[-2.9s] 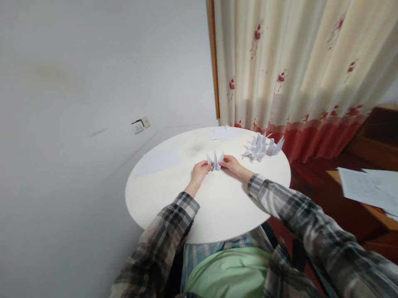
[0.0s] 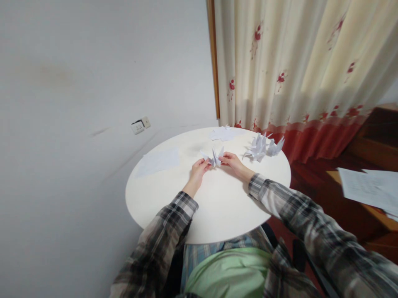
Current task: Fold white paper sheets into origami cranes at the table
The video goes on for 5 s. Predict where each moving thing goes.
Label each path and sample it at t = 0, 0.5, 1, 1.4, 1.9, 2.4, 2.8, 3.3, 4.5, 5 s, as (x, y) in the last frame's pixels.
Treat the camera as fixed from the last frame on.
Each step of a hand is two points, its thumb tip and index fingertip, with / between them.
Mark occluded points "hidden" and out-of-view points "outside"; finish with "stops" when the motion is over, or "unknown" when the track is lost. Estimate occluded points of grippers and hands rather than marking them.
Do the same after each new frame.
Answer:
left hand: (210, 160)/(209, 161) (214, 166)/(214, 167) (216, 165)/(215, 167) (216, 166)/(215, 168) (217, 165)/(216, 169) (214, 165)/(213, 167) (214, 162)/(212, 165) (208, 160)/(205, 162) (217, 165)/(214, 161) (216, 163)/(216, 159)
right hand: (220, 158)/(221, 159) (221, 155)/(222, 161) (224, 150)/(219, 157) (225, 150)/(218, 159) (223, 151)/(217, 162) (223, 151)/(216, 161) (224, 150)/(217, 158) (219, 157)/(217, 162) (216, 162)/(216, 161) (216, 162)/(215, 162)

